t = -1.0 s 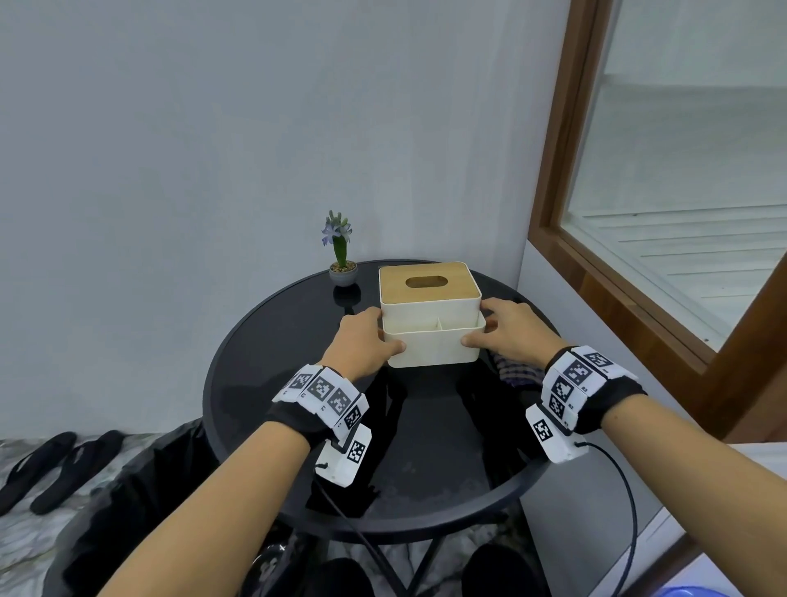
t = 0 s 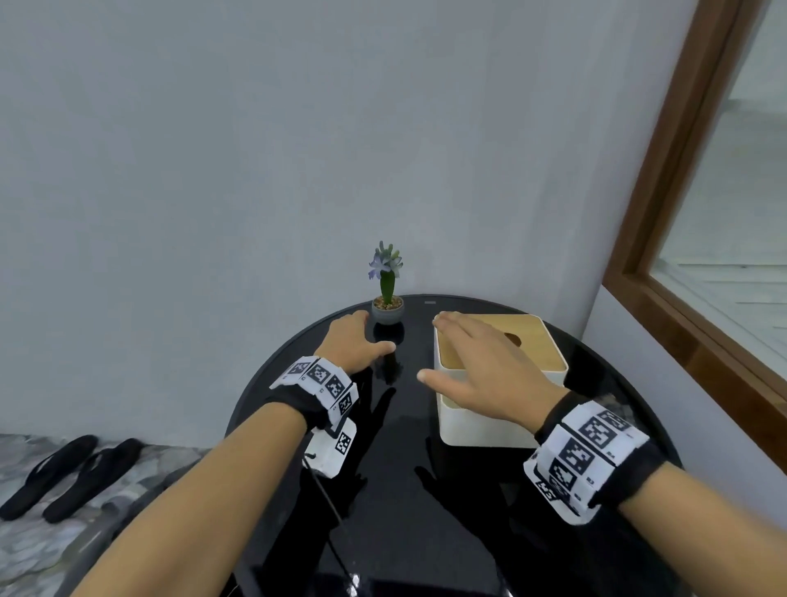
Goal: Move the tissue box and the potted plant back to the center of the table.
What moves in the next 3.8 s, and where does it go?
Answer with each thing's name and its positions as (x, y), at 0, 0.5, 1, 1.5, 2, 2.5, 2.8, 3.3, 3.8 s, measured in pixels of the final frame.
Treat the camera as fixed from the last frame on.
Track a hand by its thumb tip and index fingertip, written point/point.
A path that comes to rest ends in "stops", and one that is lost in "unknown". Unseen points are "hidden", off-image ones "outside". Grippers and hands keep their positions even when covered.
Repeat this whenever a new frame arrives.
small potted plant with purple flowers: (387, 293) (387, 292) (389, 291) (392, 293) (395, 322) (402, 361) stops
left hand: (395, 344)/(363, 314) (398, 321)/(377, 310) (399, 318)/(380, 305) (402, 323)/(381, 309) (407, 358)/(389, 336) (415, 404)/(396, 372) (411, 408)/(390, 375) (412, 409)/(391, 374) (411, 412)/(386, 380)
right hand: (421, 370)/(433, 315) (420, 375)/(431, 326) (420, 377)/(430, 327) (422, 377)/(431, 325) (426, 378)/(439, 330) (454, 391)/(468, 346) (461, 398)/(475, 352) stops

